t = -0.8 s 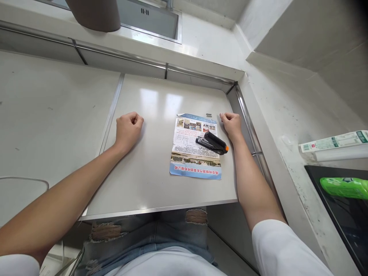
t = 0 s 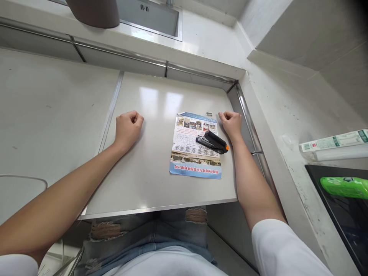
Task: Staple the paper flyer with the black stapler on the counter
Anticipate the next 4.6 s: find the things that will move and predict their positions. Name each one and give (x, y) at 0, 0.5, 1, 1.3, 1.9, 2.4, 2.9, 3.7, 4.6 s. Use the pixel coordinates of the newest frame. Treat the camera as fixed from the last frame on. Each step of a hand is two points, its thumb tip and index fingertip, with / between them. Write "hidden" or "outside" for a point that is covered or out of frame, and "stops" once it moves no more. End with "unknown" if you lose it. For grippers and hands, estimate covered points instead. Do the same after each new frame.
blue and white paper flyer: (196, 146) (196, 146) (176, 149) (138, 148) (132, 150) (132, 150) (132, 150) (132, 150) (165, 144)
black stapler with orange tip: (213, 142) (213, 142) (192, 143) (158, 141) (151, 141) (151, 141) (151, 141) (149, 142) (178, 127)
right hand: (219, 112)/(224, 121) (205, 119)/(202, 114) (184, 122)/(176, 111) (154, 120)/(140, 107) (183, 117)/(177, 112) (204, 117)/(198, 113) (204, 117)/(198, 113) (149, 148)/(144, 139) (177, 130)/(173, 120)

